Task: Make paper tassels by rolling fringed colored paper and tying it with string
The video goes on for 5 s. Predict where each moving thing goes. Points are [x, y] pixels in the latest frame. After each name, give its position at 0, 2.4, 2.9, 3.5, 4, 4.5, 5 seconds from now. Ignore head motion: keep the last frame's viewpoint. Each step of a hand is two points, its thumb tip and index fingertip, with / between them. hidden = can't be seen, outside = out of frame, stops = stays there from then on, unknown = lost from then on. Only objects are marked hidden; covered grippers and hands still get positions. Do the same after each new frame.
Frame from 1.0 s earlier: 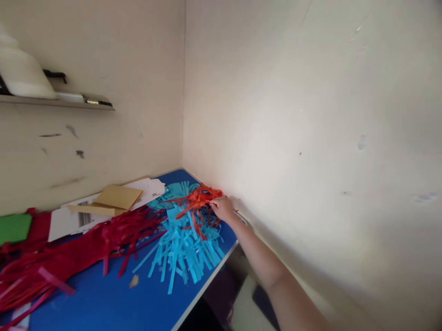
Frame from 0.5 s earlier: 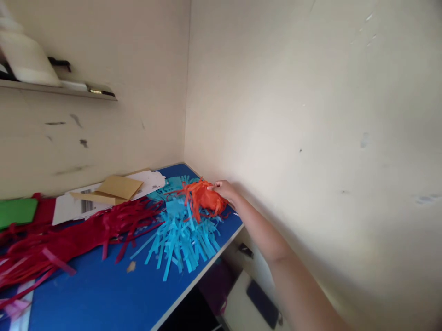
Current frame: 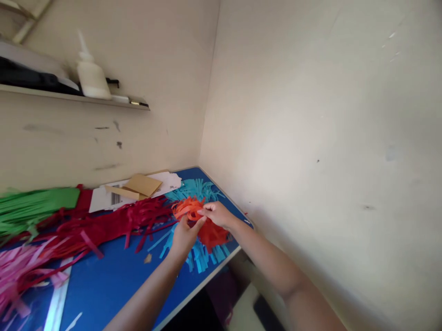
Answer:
orange fringed paper sheet (tassel): [192, 211] outside outside [118, 308] [119, 319] [118, 324] [119, 324]
left hand: [205, 213]/[201, 213] outside outside outside/[127, 329] outside [89, 330]/outside [92, 329]/outside
right hand: [198, 208]/[205, 215] outside outside outside/[138, 316] [145, 297]/[147, 304] [144, 299]/[150, 303] [146, 292]/[150, 296]

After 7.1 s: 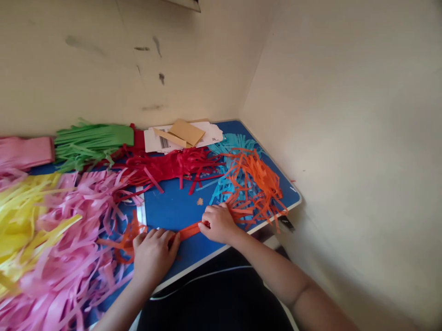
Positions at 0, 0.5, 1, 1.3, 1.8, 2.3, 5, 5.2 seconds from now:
orange fringed paper sheet (tassel): [189, 232] [187, 229] [186, 231] [187, 230] [186, 231] [187, 230] [231, 306] [225, 309]
left hand: [179, 233]/[173, 242] [173, 242]/[182, 236] [180, 236]/[181, 235] [171, 243]/[169, 243] [169, 235]/[168, 236] [180, 232]/[183, 234] [207, 290]/[211, 276] [213, 285]/[215, 273]
right hand: [199, 223]/[206, 226] [199, 232]/[199, 229] [192, 231]/[195, 227] [204, 222]/[206, 222] [204, 219]/[205, 219] [190, 227]/[192, 225] [221, 286]/[219, 274] [218, 282]/[218, 278]

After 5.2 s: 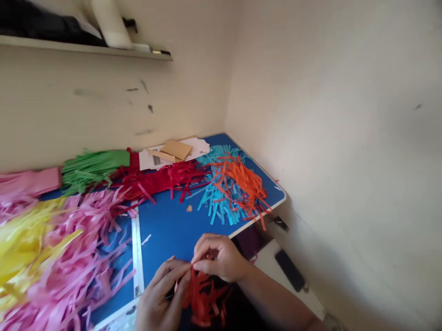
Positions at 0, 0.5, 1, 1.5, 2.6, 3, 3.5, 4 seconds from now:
orange fringed paper sheet (tassel): [199, 292] [175, 289] [167, 290] [169, 292] [176, 294] [176, 296] [174, 293] [173, 298]
white string: [187, 267] [187, 267] [187, 267] hidden hidden hidden [178, 283] [172, 278]
left hand: [190, 273]/[195, 265] [176, 275]/[177, 271] [160, 266]/[165, 267] [167, 258]/[173, 260] [176, 263]/[180, 267] [174, 269]/[180, 264] [178, 273]/[181, 267] [183, 279]/[186, 283]
right hand: [192, 268]/[193, 266] [168, 278]/[170, 275] [206, 206]/[204, 208] [177, 259]/[176, 263] [180, 258]/[187, 259] [179, 262]/[185, 260] [180, 271]/[182, 269] [183, 280]/[195, 275]

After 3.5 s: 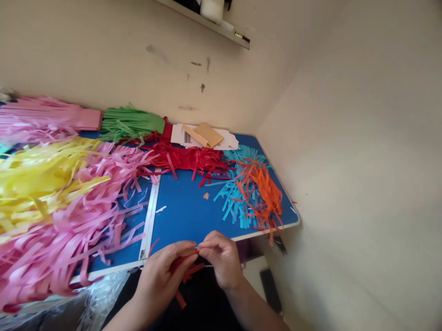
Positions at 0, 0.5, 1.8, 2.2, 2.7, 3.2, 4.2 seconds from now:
orange fringed paper sheet (tassel): [188, 270] [188, 275] [182, 290] [196, 292] [199, 280] [202, 268] [188, 281]
white string: [206, 265] [201, 259] [202, 264] [260, 256] [274, 255] [240, 244] [209, 252]
left hand: [195, 253]/[197, 248] [200, 261]/[199, 265] [191, 260]/[189, 263] [224, 265]/[216, 276] unknown
right hand: [197, 252]/[199, 250] [204, 263]/[211, 262] [225, 265]/[222, 266] [318, 250]/[310, 252] [396, 238]/[382, 236] [265, 235]/[257, 240] [200, 260]/[195, 243]

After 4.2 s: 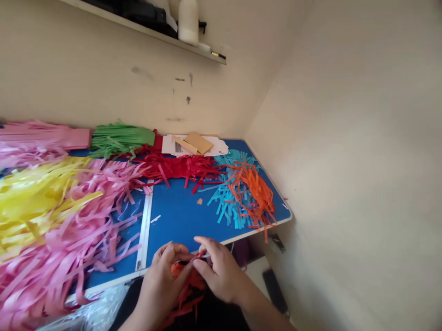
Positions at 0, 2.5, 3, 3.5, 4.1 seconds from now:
orange fringed paper sheet (tassel): [185, 285] hidden hidden hidden [178, 272]
white string: [206, 256] [243, 227] stops
light blue fringed paper sheet: hidden [240, 177] [243, 166] [236, 141] [198, 193]
right hand: [196, 263]/[190, 247] [237, 170]/[236, 173] [248, 156]/[251, 158] [236, 129]/[235, 128] [190, 180]/[186, 182]

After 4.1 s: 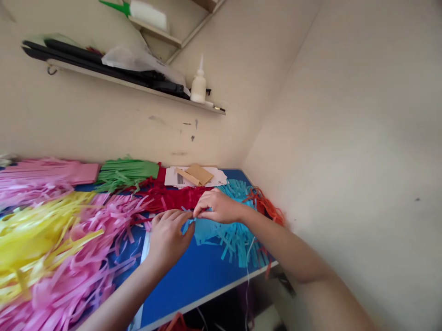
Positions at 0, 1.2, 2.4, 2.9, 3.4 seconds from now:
light blue fringed paper sheet: [206, 228] [158, 255] [184, 258] [185, 260] [188, 258]
right hand: [198, 214]/[195, 216] [183, 229]/[173, 236] [199, 251]/[201, 253] [200, 252]/[202, 253] [201, 271]/[192, 264]

